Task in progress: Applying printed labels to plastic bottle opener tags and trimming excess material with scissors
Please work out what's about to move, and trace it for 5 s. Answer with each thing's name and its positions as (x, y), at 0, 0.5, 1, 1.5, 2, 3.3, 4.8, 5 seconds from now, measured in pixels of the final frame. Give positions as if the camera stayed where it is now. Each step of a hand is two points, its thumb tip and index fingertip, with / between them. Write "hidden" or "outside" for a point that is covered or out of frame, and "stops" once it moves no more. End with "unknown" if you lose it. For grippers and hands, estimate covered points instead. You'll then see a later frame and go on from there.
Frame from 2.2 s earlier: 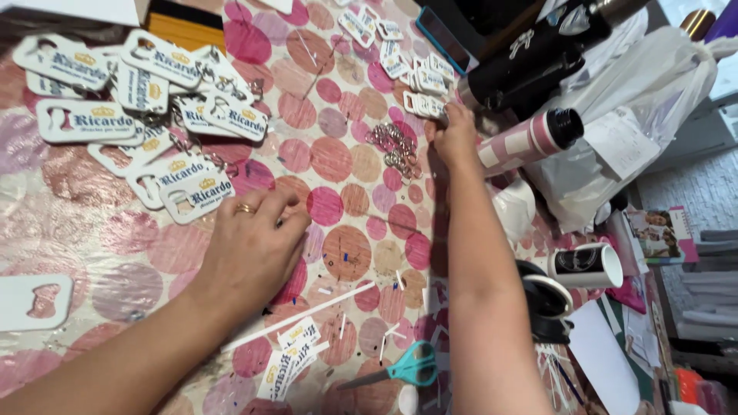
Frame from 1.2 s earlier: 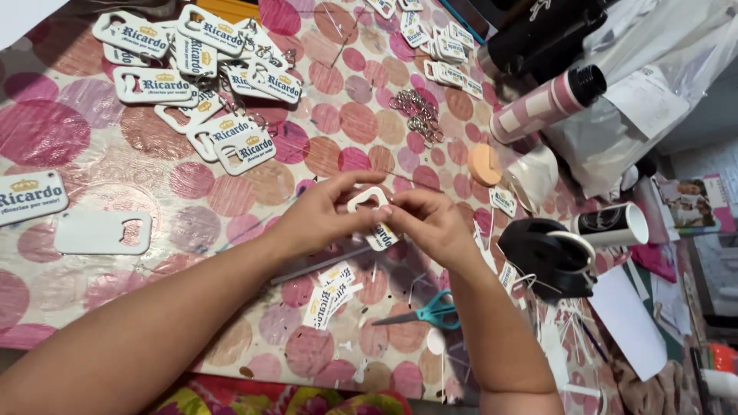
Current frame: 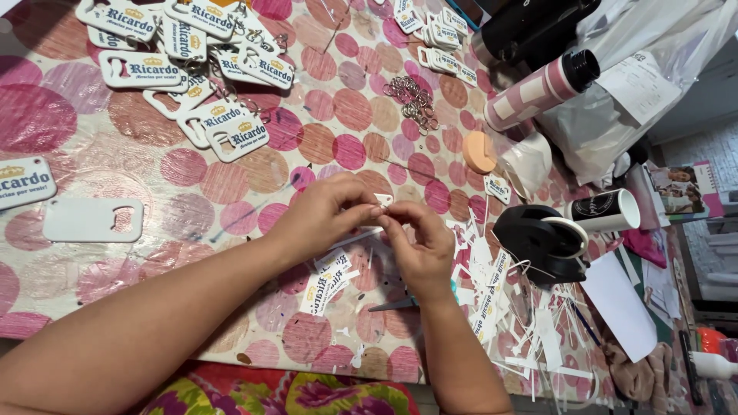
white Ricardo bottle opener tag: (371, 203) (376, 208) (377, 205) (370, 212) (364, 214) (359, 213) (365, 222) (367, 223)
small metal key ring with chain: (384, 209) (390, 213) (388, 213) (400, 213) (392, 213) (393, 210) (387, 214) (399, 227)
left hand: (376, 210)/(378, 210) (380, 222)/(382, 221) (378, 217)/(379, 219) (377, 216)/(383, 199) (375, 222)/(374, 217) (369, 221)/(371, 210) (367, 231)/(369, 222) (377, 236)/(381, 226)
right hand: (382, 219)/(390, 208) (395, 214)/(398, 213) (397, 212)/(396, 211) (409, 211)/(412, 213) (395, 211)/(396, 215) (409, 213)/(396, 221) (382, 217)/(383, 228) (416, 231)/(397, 237)

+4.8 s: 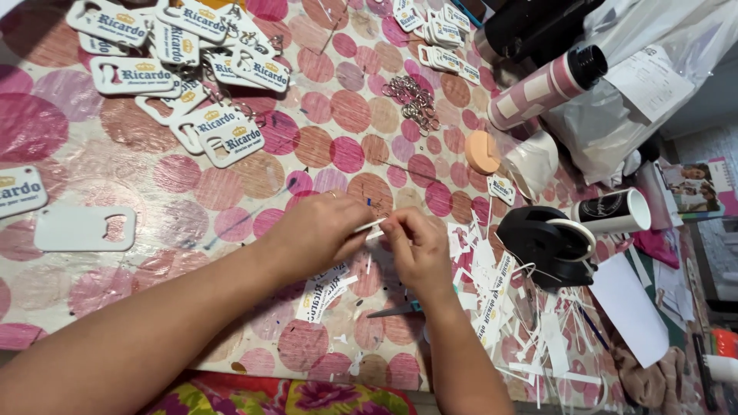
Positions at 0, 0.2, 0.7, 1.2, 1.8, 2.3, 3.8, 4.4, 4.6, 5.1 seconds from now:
white Ricardo bottle opener tag: (364, 226) (365, 228) (310, 153) (258, 135) (197, 113) stops
white Ricardo bottle opener tag: (439, 58) (439, 58) (439, 58) (436, 52) (410, 104) (327, 166) (358, 190) (362, 192) (360, 193) (359, 203)
small metal key ring with chain: (387, 218) (399, 231) hidden hidden hidden hidden hidden hidden hidden hidden
small metal key ring with chain: hidden hidden hidden hidden hidden (428, 120) (381, 204) (380, 207) (393, 207) (386, 208)
left hand: (367, 235)/(369, 225) (376, 241)/(381, 230) (306, 177)/(325, 141) (213, 99)/(211, 79) (335, 155)/(334, 127) (337, 178)/(334, 149) (369, 211)/(372, 207) (367, 211)/(373, 210) (366, 207)/(364, 202) (367, 217)/(371, 191)
right hand: (382, 220)/(384, 232) (417, 236)/(397, 241) (411, 187)/(406, 166) (453, 69)/(447, 54) (421, 111)/(422, 94) (434, 128)/(428, 117) (385, 206)/(392, 205) (385, 208)/(386, 213) (409, 206)/(408, 209) (392, 207)/(391, 210)

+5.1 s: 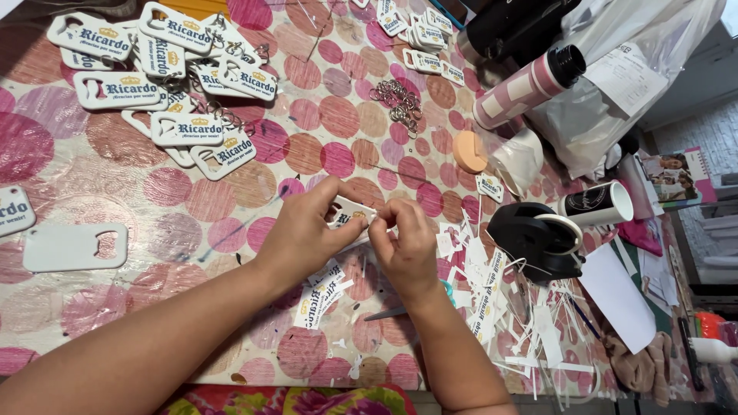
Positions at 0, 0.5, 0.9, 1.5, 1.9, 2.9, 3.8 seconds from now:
white Ricardo bottle opener tag: (352, 214) (350, 211) (349, 208) (354, 219) (358, 210) (360, 216) (195, 88)
left hand: (360, 225)/(362, 199) (355, 224)/(359, 200) (369, 220)/(356, 194) (367, 230)/(362, 205) (362, 228)/(356, 206) (361, 234)/(358, 215) (206, 105)/(187, 68)
right hand: (384, 214)/(383, 217) (367, 220)/(363, 211) (395, 208)/(383, 216) (408, 224)/(390, 228) (379, 218)/(384, 225) (379, 228)/(382, 235) (425, 73)/(421, 50)

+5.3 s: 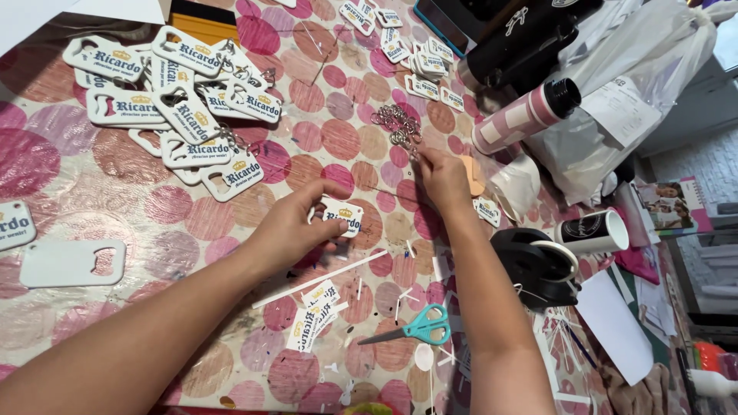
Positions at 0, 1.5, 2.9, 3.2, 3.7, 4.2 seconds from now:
white Ricardo bottle opener tag: (337, 216) (367, 243) (363, 243) (364, 247) (369, 245) (361, 244)
small metal key ring with chain: (413, 152) (380, 242) (382, 245) (380, 244) (373, 237) (385, 240)
left hand: (345, 232)/(349, 198) (371, 242)/(375, 245) (374, 246)/(370, 220) (375, 247)/(371, 231) (367, 243)/(367, 239) (367, 245)/(359, 220)
right hand: (419, 158)/(415, 153) (384, 243)/(389, 243) (394, 242)/(393, 245) (389, 243)/(389, 244) (375, 248)/(375, 239) (396, 239)/(386, 251)

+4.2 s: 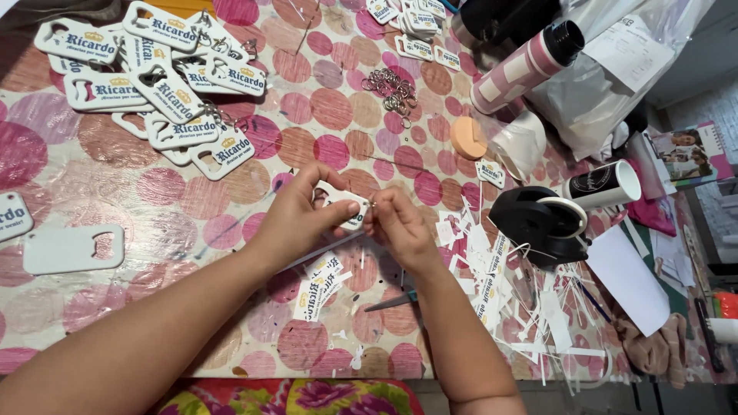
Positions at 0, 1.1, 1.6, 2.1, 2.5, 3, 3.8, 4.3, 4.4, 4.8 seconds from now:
white Ricardo bottle opener tag: (343, 209) (343, 214) (310, 162) (261, 143) (223, 129) (177, 110) stops
white Ricardo bottle opener tag: (446, 59) (446, 59) (446, 59) (445, 53) (449, 59) (338, 177) (317, 169) (343, 196) (344, 197) (349, 195)
small metal key ring with chain: hidden hidden hidden hidden hidden hidden (388, 139) (366, 203) stops
left hand: (352, 211)/(343, 187) (358, 220)/(350, 196) (315, 169)/(317, 148) (201, 94)/(184, 74) (235, 97)/(221, 65) (345, 198)/(323, 133) (323, 171)/(335, 157) (353, 196)/(357, 192) (356, 199)/(357, 197) (358, 205)/(362, 203)
right hand: (384, 203)/(375, 217) (383, 220)/(376, 233) (387, 188)/(383, 165) (437, 65)/(449, 27) (461, 60)/(457, 67) (358, 175)/(348, 177) (393, 143)/(385, 137) (363, 214)/(372, 196) (366, 208)/(372, 198) (369, 204)/(377, 202)

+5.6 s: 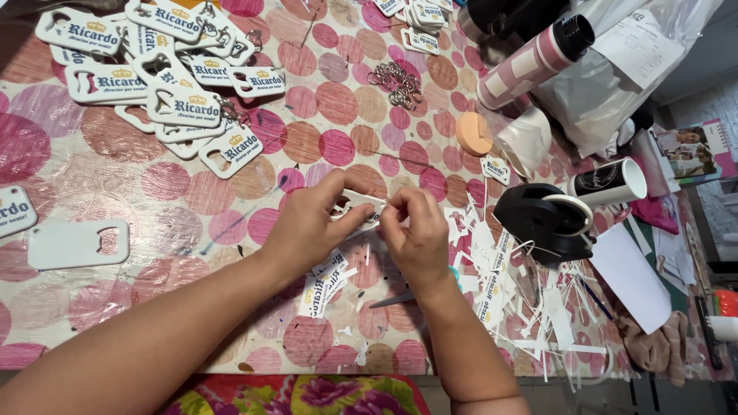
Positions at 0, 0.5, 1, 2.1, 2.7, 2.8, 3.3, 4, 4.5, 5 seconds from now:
white Ricardo bottle opener tag: (359, 209) (354, 209) (352, 203) (360, 220) (364, 228) (364, 221) (362, 225) (156, 73) (166, 58) (177, 80)
white Ricardo bottle opener tag: (420, 41) (420, 41) (420, 41) (420, 41) (420, 41) (420, 41) (420, 41) (420, 41) (415, 39) (407, 90)
small metal key ring with chain: (385, 205) (373, 205) (382, 211) (392, 221) (398, 228) (387, 220) (394, 230) hidden hidden hidden
left hand: (367, 212)/(366, 190) (363, 210)/(360, 194) (361, 210)/(358, 187) (373, 224)/(370, 202) (375, 230)/(374, 207) (375, 236)/(373, 215) (372, 234)/(373, 209) (191, 73)/(179, 64) (213, 79)/(199, 54) (314, 141)/(313, 107)
right hand: (394, 202)/(394, 206) (379, 208)/(377, 203) (389, 212)/(396, 196) (409, 221)/(395, 233) (410, 229)/(397, 241) (387, 220)/(393, 234) (400, 236)/(395, 245) (412, 142)/(412, 123) (420, 57)/(424, 33) (423, 88)/(419, 77)

